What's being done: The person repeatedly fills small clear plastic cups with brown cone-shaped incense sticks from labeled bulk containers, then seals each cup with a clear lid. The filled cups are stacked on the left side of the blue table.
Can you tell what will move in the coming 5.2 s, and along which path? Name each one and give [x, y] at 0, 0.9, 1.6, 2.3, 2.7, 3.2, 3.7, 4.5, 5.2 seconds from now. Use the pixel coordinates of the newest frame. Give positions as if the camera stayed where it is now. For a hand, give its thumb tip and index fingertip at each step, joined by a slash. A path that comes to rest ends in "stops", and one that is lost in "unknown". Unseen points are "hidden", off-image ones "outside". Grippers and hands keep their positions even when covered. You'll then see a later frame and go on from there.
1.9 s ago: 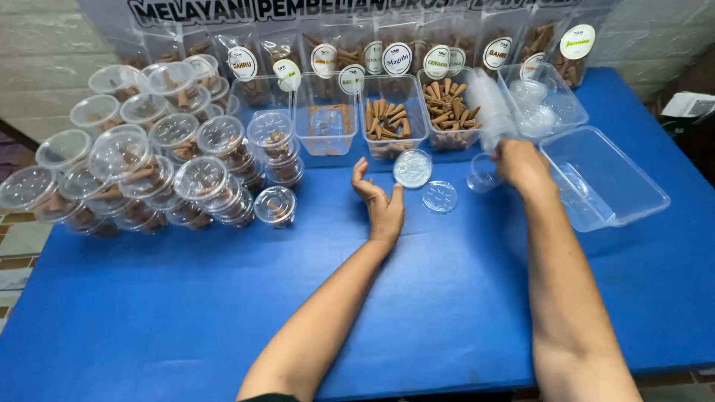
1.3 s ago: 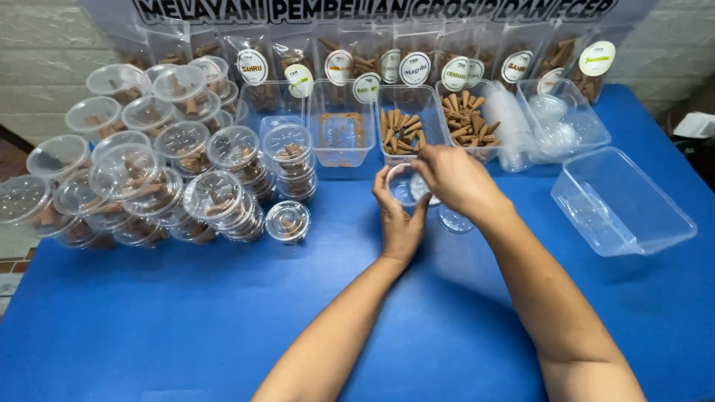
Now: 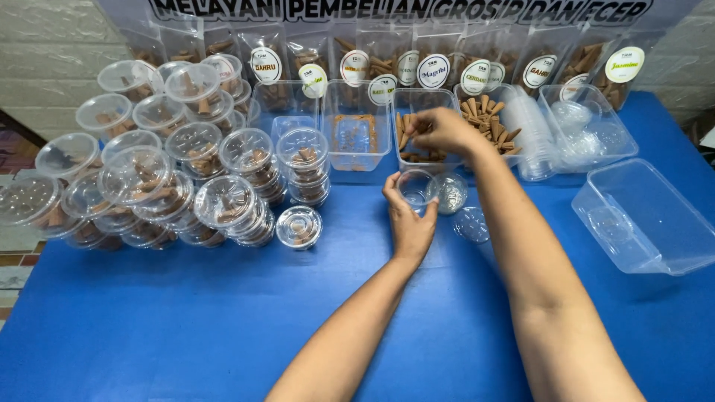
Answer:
small clear plastic cup: [416, 191] [414, 188] [413, 192] [412, 192] [415, 192] [402, 196] [411, 217] [428, 217] [424, 220]
round clear plastic lid: hidden hidden hidden hidden hidden hidden [493, 186] [432, 208] [426, 216]
bunch of brown incense cones: [409, 134] [411, 180] [410, 194] [409, 194] [411, 195] [399, 202] [409, 222] [425, 221] [422, 222]
bunch of brown incense cones: hidden hidden [415, 151] [408, 149] [421, 143] [397, 195] [405, 213] hidden hidden
left hand: [436, 201]/[397, 174] [438, 195]/[393, 171] [433, 202]/[391, 174] [433, 200]/[390, 173] [438, 198]/[392, 171] [425, 200]/[379, 182] [433, 228]/[393, 196] [456, 241]/[415, 198] [414, 212]/[419, 199]
right hand: [413, 146]/[408, 138] [413, 181]/[408, 168] [416, 174]/[409, 157] [412, 162]/[410, 153] [419, 169]/[425, 157] [457, 191]/[466, 184] [505, 194]/[502, 195] [446, 211]/[452, 204] [442, 210]/[441, 203]

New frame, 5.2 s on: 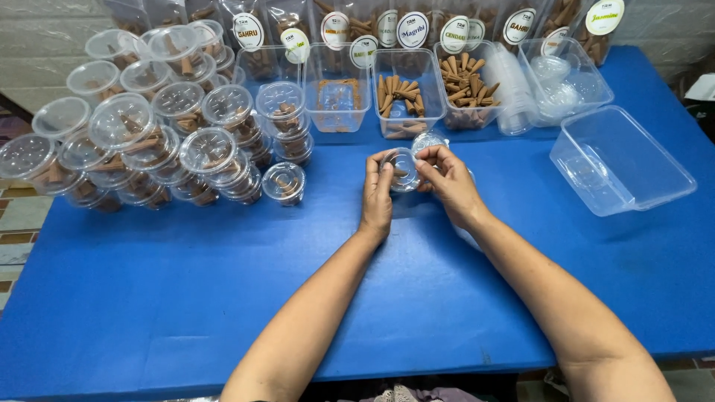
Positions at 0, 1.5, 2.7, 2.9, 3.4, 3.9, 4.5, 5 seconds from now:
small clear plastic cup: [400, 172] [402, 183] [410, 163] [410, 153] [409, 165] [406, 152] [408, 169] [414, 165]
round clear plastic lid: [401, 169] [402, 181] [410, 160] [410, 149] [409, 163] [406, 148] [409, 166] [414, 163]
bunch of brown incense cones: [398, 174] [401, 183] [409, 168] [411, 157] [409, 169] [405, 157] [406, 171] [412, 166]
left hand: [388, 164]/[394, 152] [388, 163]/[396, 160] [392, 154]/[392, 144] [400, 161]/[370, 132] [391, 162]/[399, 137] [394, 163]/[370, 137] [390, 160]/[397, 144] [393, 160]/[395, 134]
right hand: [416, 162]/[417, 156] [413, 169]/[408, 158] [426, 157]/[416, 145] [426, 149]/[420, 137] [425, 156]/[417, 148] [424, 153]/[421, 142] [425, 153]/[421, 150] [427, 147]/[421, 147]

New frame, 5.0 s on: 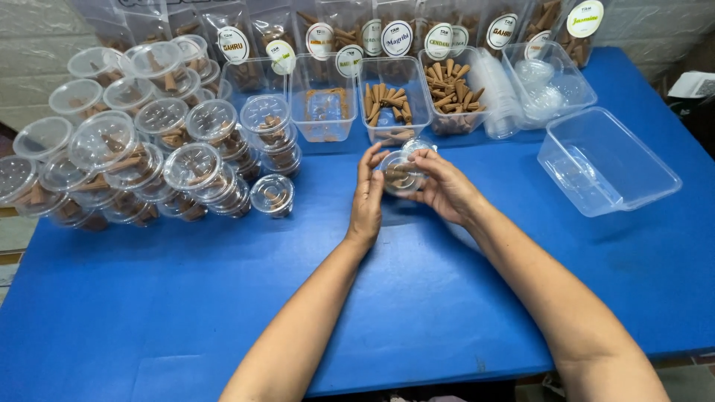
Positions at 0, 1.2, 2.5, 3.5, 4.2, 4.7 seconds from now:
left hand: [379, 170]/[380, 144] [384, 171]/[392, 155] [389, 177]/[382, 151] [384, 174]/[382, 157] [383, 173]/[378, 147] [371, 171]/[360, 157]
right hand: [412, 156]/[407, 155] [415, 159]/[408, 160] [418, 158]/[410, 157] [416, 159]/[409, 159] [415, 158]/[408, 160] [395, 194]/[400, 154]

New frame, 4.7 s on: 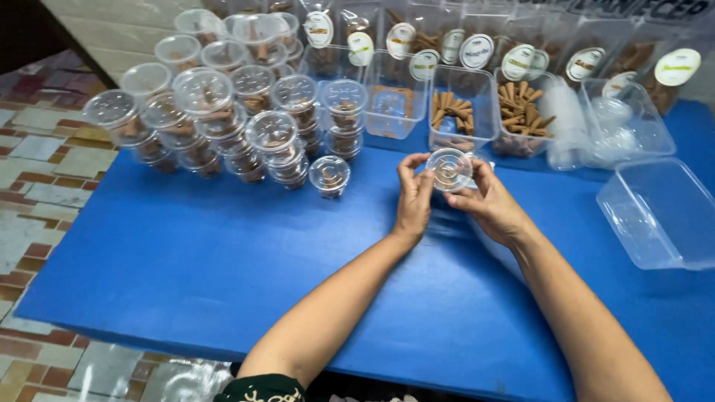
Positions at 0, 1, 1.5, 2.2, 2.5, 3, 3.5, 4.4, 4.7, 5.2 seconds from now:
small clear plastic cup: [448, 172] [341, 165] [323, 167] stops
round clear plastic lid: [448, 169] [340, 160] [322, 161] stops
stack of empty clear cups: [567, 127] [567, 127] [567, 127] [567, 127] [567, 127] [567, 127] [567, 122] [555, 165] [437, 156] [392, 146]
bunch of brown incense cones: [447, 175] [340, 169] [324, 170] stops
left hand: [428, 172]/[420, 156] [343, 193]/[324, 172] [329, 192]/[306, 175] [364, 216]/[343, 197] [434, 226]/[429, 204] [426, 166]/[425, 157] [444, 170]/[442, 155] [460, 190]/[467, 178] [454, 192]/[460, 182] [458, 182]/[472, 150]
right hand: [447, 199]/[460, 162] [348, 177]/[351, 150] [335, 177]/[333, 150] [366, 184]/[358, 158] [492, 155]/[486, 141] [599, 153]/[597, 139] [580, 132]/[578, 119] [572, 161]/[577, 148] [453, 150]/[453, 133] [405, 129]/[419, 128]

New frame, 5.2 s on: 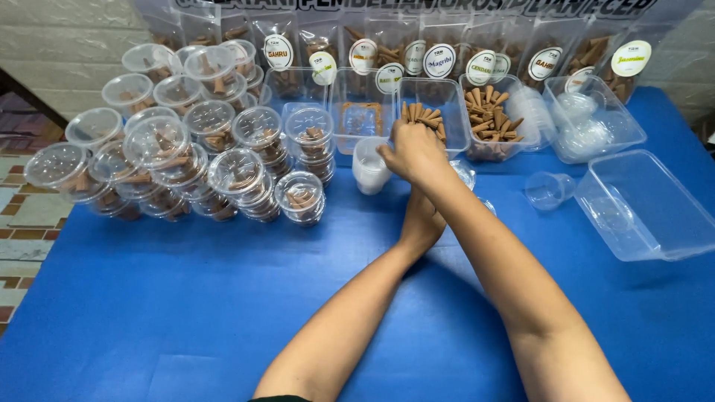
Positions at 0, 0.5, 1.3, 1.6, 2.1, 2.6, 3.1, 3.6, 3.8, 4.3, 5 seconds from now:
small clear plastic cup: hidden [378, 149] [437, 115] [433, 169] [431, 176] [428, 174] [429, 175] [431, 175] [429, 176] [429, 174] [436, 176]
bunch of brown incense cones: hidden hidden hidden hidden hidden hidden hidden [409, 127] [412, 123] [433, 127] [432, 162]
left hand: [442, 197]/[452, 163] [429, 193]/[429, 163] [438, 190]/[415, 167] [449, 198]/[416, 159] [448, 190]/[419, 165] [448, 187]/[421, 163] [449, 188]/[423, 163] [451, 189]/[427, 164] [449, 186]/[420, 163] [450, 185]/[416, 158] [456, 186]/[426, 159]
right hand: [381, 147]/[396, 144] [380, 168]/[381, 168] [441, 117]/[445, 123] [428, 177]/[435, 181] [434, 112]/[434, 109] [402, 143]/[404, 114] [403, 150]/[402, 121] [406, 136]/[406, 126] [411, 130]/[410, 122] [437, 123]/[435, 118] [433, 159]/[434, 154]

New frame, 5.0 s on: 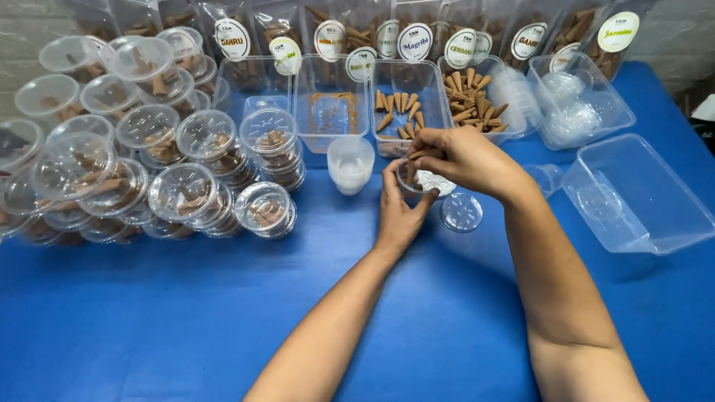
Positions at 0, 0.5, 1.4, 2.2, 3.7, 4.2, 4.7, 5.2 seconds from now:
small clear plastic cup: [418, 179] [421, 183] [411, 179] [413, 217] [423, 223] [425, 221] [427, 223] [422, 233]
round clear plastic lid: [460, 212] [460, 212] [457, 212] [463, 205] [423, 216] [424, 215] [425, 216] [419, 225]
bunch of brown incense cones: [413, 168] [427, 175] [410, 177] [416, 212] [420, 225] [423, 224] [426, 225] [420, 235]
left hand: [440, 190]/[407, 160] [441, 192]/[409, 162] [435, 188]/[399, 158] [402, 202]/[403, 184] [410, 205]/[415, 193] [418, 208]/[424, 192] [420, 208]/[425, 199] [426, 213]/[426, 212]
right hand: [414, 164]/[414, 158] [417, 158]/[413, 158] [446, 229]/[458, 197] [468, 209]/[474, 174] [440, 206]/[436, 203] [436, 213]/[443, 199] [441, 210]/[445, 201] [431, 218]/[433, 216]

